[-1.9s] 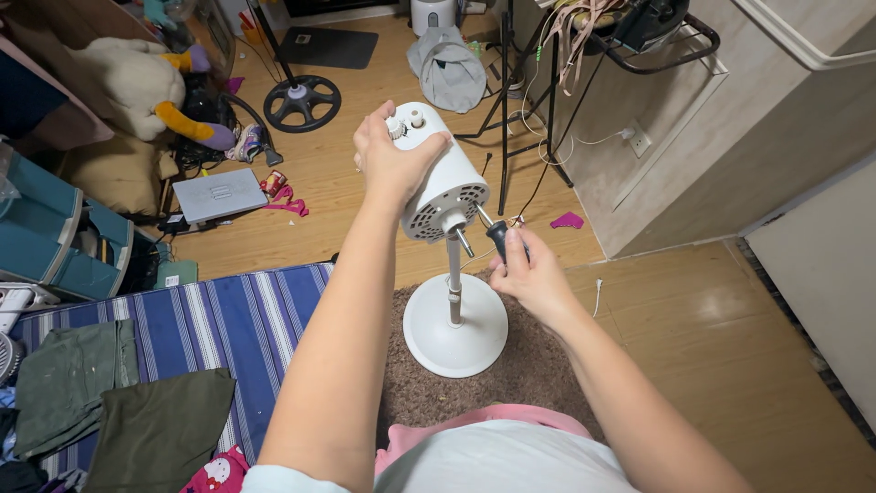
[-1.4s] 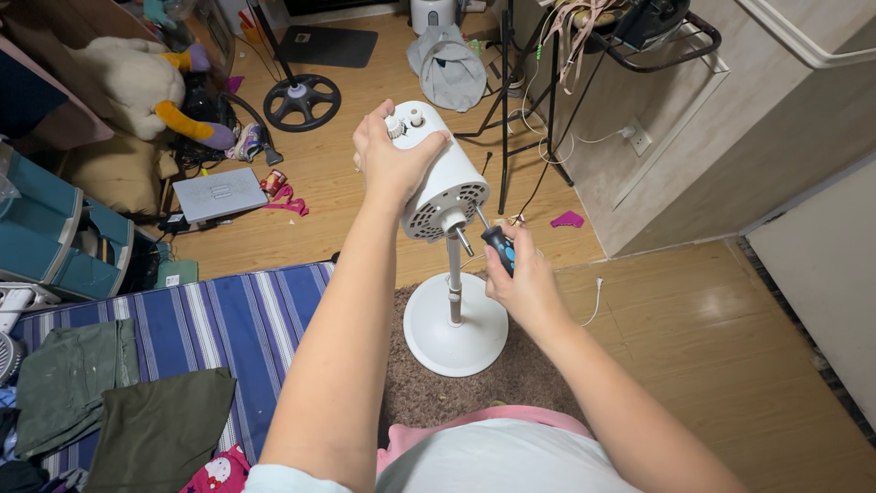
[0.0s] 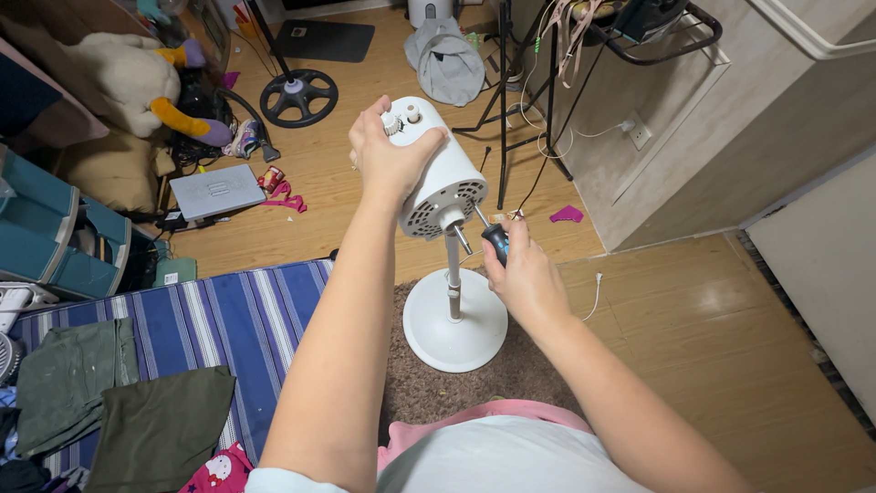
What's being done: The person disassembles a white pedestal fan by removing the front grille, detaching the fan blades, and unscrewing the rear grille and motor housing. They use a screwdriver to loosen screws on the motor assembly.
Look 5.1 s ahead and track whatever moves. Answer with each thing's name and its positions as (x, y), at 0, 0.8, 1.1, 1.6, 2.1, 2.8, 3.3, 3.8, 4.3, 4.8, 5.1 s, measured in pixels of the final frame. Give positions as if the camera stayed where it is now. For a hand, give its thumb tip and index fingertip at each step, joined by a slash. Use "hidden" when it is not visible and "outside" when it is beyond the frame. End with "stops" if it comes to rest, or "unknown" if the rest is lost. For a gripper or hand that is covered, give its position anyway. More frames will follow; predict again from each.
black and blue screwdriver: (494, 236) (491, 234) (492, 228) (485, 231) (485, 231) (456, 261) (448, 263) (443, 260) (437, 258) (435, 260) (456, 273)
right hand: (485, 244)/(507, 223) (479, 243)/(504, 227) (472, 239)/(478, 241) (486, 233)/(476, 241) (489, 227)/(476, 242) (440, 275)/(457, 266) (433, 270)/(444, 265) (427, 267)/(436, 272) (427, 274)/(425, 273) (435, 265)/(428, 277) (454, 277)/(450, 286)

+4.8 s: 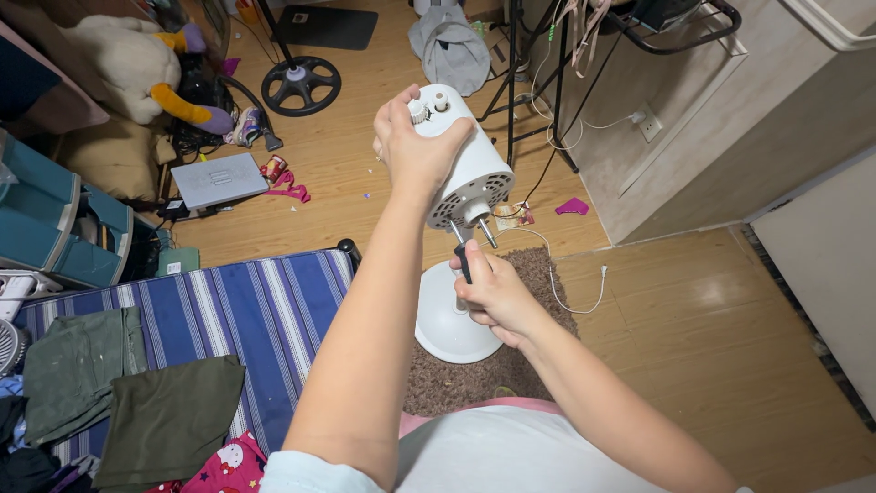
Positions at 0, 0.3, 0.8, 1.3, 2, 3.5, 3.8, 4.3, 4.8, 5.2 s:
black and blue screwdriver: (461, 252) (481, 265) (516, 228) (515, 230) (516, 234) (517, 233) (523, 237) (521, 238) (496, 295) (474, 266)
right hand: (462, 257)/(454, 269) (480, 269)/(473, 278) (514, 245)/(504, 244) (513, 252)/(503, 243) (516, 243)/(502, 247) (515, 245)/(517, 249) (532, 233)/(521, 249) (536, 239)/(518, 253) (500, 296)/(489, 301) (466, 278)/(461, 281)

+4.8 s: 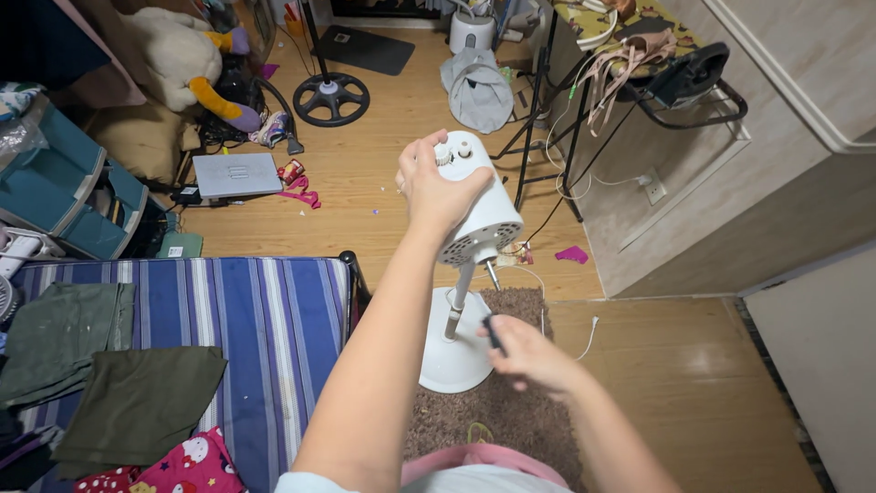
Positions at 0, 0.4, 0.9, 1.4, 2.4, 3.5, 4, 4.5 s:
black and blue screwdriver: (490, 326) (472, 294) (472, 294) (468, 293) (471, 293) (476, 294) (469, 296) (467, 306)
left hand: (484, 178)/(441, 136) (488, 179)/(443, 136) (486, 179)/(443, 137) (487, 179)/(443, 137) (486, 178)/(445, 138) (484, 180)/(438, 140) (488, 180)/(443, 139) (436, 202)/(400, 184)
right hand: (493, 327)/(482, 331) (463, 305)/(458, 307) (461, 310)/(457, 305) (468, 295)/(455, 302) (480, 288)/(462, 303) (457, 304)/(467, 307) (464, 307)/(468, 306) (469, 314)/(466, 315)

